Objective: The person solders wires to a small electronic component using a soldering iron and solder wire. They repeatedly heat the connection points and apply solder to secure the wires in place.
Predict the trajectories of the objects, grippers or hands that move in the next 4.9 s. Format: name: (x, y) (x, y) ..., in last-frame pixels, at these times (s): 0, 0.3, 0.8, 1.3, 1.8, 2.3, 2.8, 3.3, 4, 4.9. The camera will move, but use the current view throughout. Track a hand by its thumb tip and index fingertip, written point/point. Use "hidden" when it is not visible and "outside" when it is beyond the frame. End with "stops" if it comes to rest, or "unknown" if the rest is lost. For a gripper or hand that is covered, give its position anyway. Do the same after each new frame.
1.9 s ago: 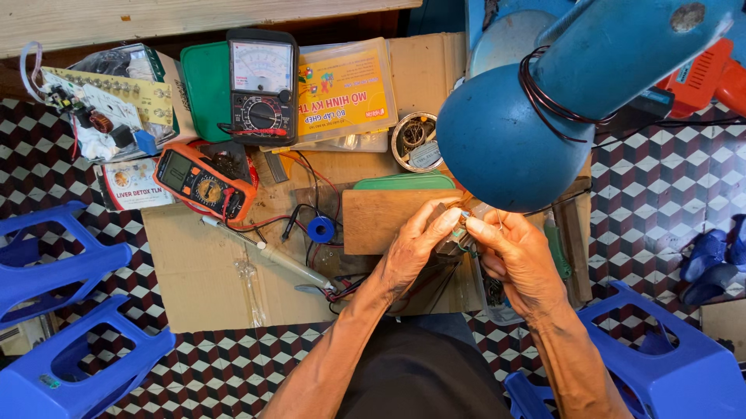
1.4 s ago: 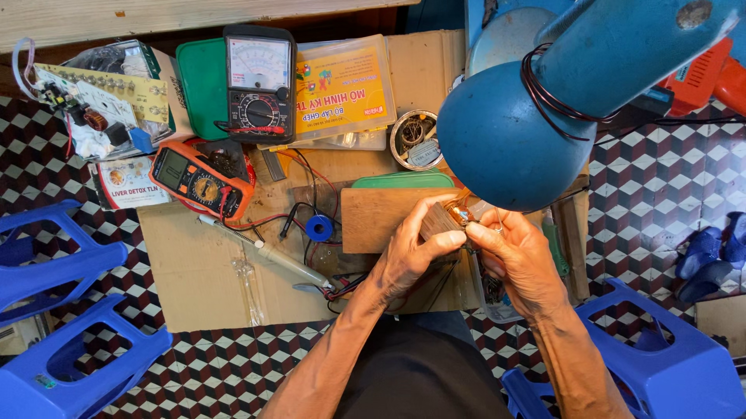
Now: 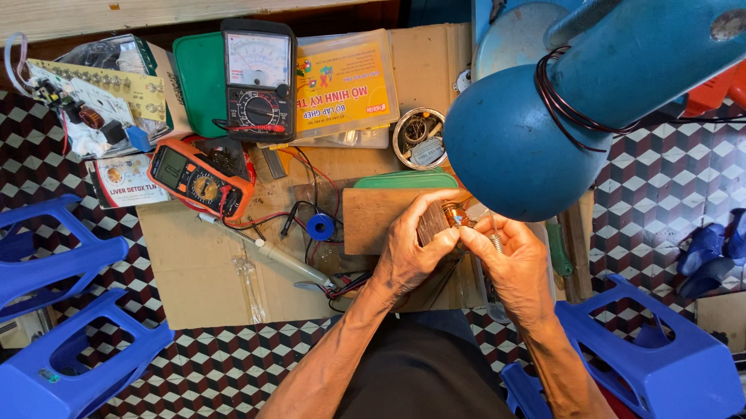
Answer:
small transformer with copper coil and prongs: (438, 221) (433, 219) (435, 221) (432, 219) (433, 220) (433, 220) (435, 221) (434, 222) (428, 220) (457, 224)
thin metal tool with silver handle: (495, 241) (489, 233) (467, 239) (465, 239) (465, 240) (483, 254) (467, 239) (474, 242) hidden (528, 287)
left hand: (454, 231)/(453, 194) (447, 226)/(444, 191) (447, 230)/(442, 192) (446, 229)/(442, 192) (446, 230)/(442, 192) (448, 231)/(443, 192) (449, 230)/(441, 191) (407, 202)/(430, 190) (411, 203)/(422, 192) (448, 220)/(426, 193)
right hand: (467, 232)/(469, 227) (475, 231)/(470, 225) (474, 249)/(467, 235) (466, 247)/(461, 228) (466, 246)/(462, 228) (465, 245)/(464, 227) (465, 244)/(464, 235) (490, 262)/(483, 256) (624, 372)/(623, 366) (496, 262)/(516, 239)

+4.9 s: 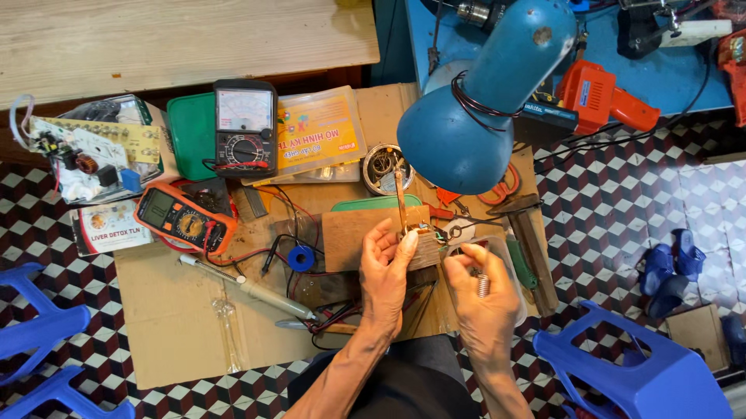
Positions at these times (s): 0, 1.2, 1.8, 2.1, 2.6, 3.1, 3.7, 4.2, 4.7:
small transformer with copper coil and prongs: (420, 242) (429, 242) (413, 234) (417, 235) (416, 236) (410, 231) stops
thin metal tool with silver handle: (481, 283) (464, 256) (464, 244) (468, 241) (456, 238) (438, 239) stops
left hand: (411, 237)/(392, 221) (422, 260)/(415, 225) (415, 243)/(406, 222) (416, 236)/(409, 220) (417, 238)/(409, 217) (416, 241)/(408, 218) stops
right hand: (452, 264)/(467, 246) (434, 268)/(435, 230) (441, 242)/(442, 222) (455, 236)/(455, 220) (441, 232)/(441, 222) (430, 238)/(430, 225) stops

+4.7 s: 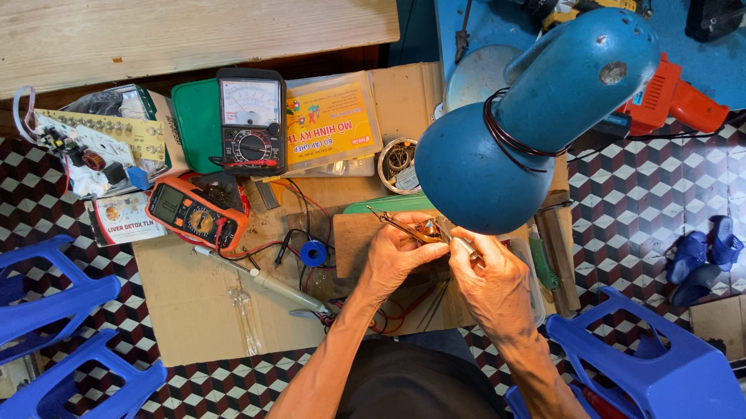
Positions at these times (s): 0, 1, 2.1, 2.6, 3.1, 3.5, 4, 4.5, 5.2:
small transformer with copper coil and prongs: (435, 232) (433, 234) (432, 232) (437, 234) (438, 234) (437, 235) (437, 237) (447, 250) (461, 256)
thin metal tool with silver handle: (464, 247) (450, 243) (445, 242) (461, 249) (453, 248) (457, 250) (452, 245) (472, 263) (477, 262)
left hand: (441, 248)/(434, 220) (442, 252)/(433, 221) (443, 251)/(432, 222) (447, 252)/(435, 224) (449, 252)/(434, 224) (447, 252)/(434, 224) (448, 255)/(432, 227) (463, 267)/(439, 235) (472, 268)/(454, 241)
right hand: (455, 245)/(457, 230) (458, 244)/(452, 230) (453, 247)/(446, 232) (455, 253)/(458, 232) (460, 263)/(453, 241) (452, 254)/(457, 243) (458, 249)/(462, 249) (476, 276)/(478, 260) (485, 274)/(488, 264)

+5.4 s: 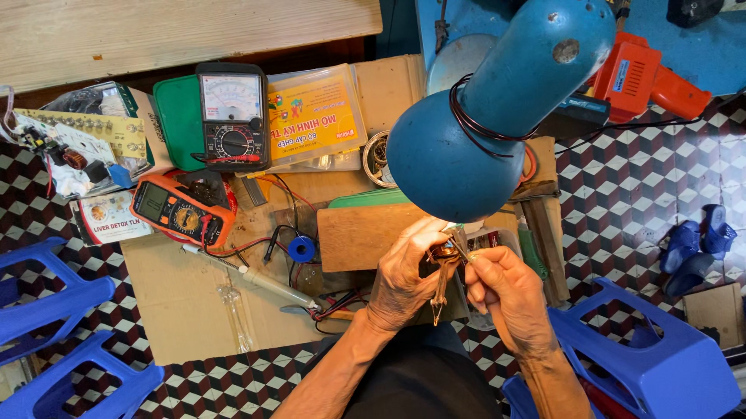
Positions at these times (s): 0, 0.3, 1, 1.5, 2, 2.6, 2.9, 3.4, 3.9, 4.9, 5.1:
small transformer with copper coil and prongs: (448, 248) (447, 246) (447, 248) (444, 247) (434, 247) (433, 248) (435, 246) (434, 247) (427, 241) (435, 234) (415, 224)
thin metal tool with silver handle: (465, 255) (465, 253) (464, 259) (463, 258) (472, 272) (465, 269) (455, 257) (468, 272) (448, 265) (465, 262) (468, 261)
left hand: (459, 261)/(443, 233) (457, 262)/(442, 233) (457, 264)/(439, 235) (458, 261)/(434, 233) (452, 259)/(426, 231) (452, 262)/(427, 233) (450, 257)/(427, 230) (447, 262)/(428, 235) (443, 258)/(416, 222) (409, 234)/(412, 219) (386, 217)/(412, 210)
right hand: (486, 260)/(474, 261) (483, 259)/(475, 258) (474, 265)/(467, 257) (478, 257)/(470, 250) (455, 267)/(463, 259) (468, 258)/(455, 254) (458, 261)/(460, 253) (446, 268)/(458, 258) (459, 277)/(457, 268) (422, 248)/(455, 226) (415, 259)/(438, 231)

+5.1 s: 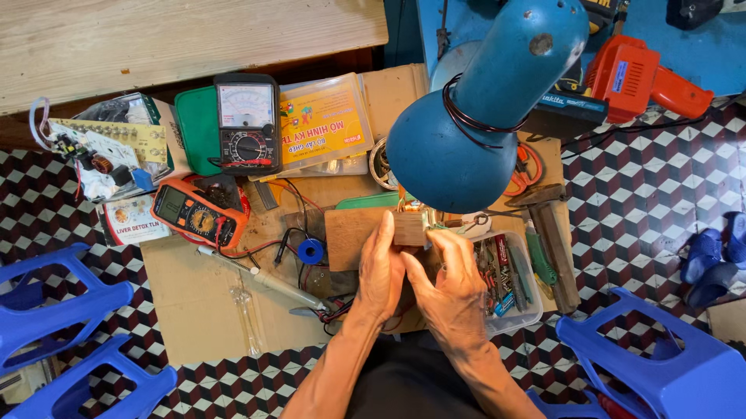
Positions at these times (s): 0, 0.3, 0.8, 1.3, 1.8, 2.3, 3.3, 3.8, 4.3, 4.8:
thin metal tool with silver handle: (461, 260) (466, 258) (446, 232) hidden hidden hidden hidden hidden hidden hidden
left hand: (383, 219)/(409, 213) (376, 209)/(402, 200) (402, 218)/(423, 210) (407, 217)/(416, 201) (406, 219)/(416, 199) (406, 219)/(414, 196) stops
right hand: (410, 258)/(432, 232) (453, 259)/(453, 230) (444, 232)/(436, 220) (435, 226)/(432, 219) (426, 222)/(424, 214) (422, 225)/(419, 212) (425, 228)/(421, 218) stops

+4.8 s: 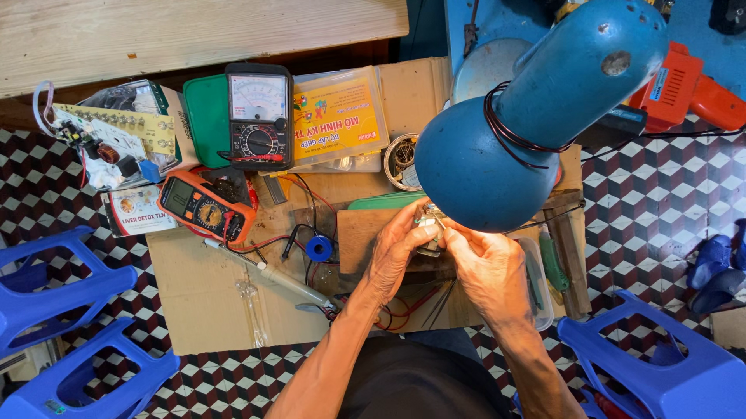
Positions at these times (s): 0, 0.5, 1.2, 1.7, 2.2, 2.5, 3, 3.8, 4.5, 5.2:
small transformer with copper coil and prongs: (430, 228) (430, 228) (432, 230) (431, 231) (446, 244) (452, 249) (436, 245) stops
thin metal tool with silver handle: hidden hidden hidden (479, 259) (491, 265) (493, 266) (487, 264) (466, 251) (493, 272) (468, 252)
left hand: (431, 227)/(438, 198) (431, 226)/(438, 197) (435, 228)/(438, 199) (451, 241)/(431, 200) (458, 252)/(443, 214) (461, 258)/(452, 223) (449, 256)/(433, 214) stops
right hand: (450, 233)/(445, 222) (452, 231)/(446, 221) (453, 233)/(448, 221) (465, 247)/(469, 234) (473, 249)/(477, 244) (477, 248)/(480, 243) (468, 249)/(469, 235) (468, 257)/(467, 253) stops

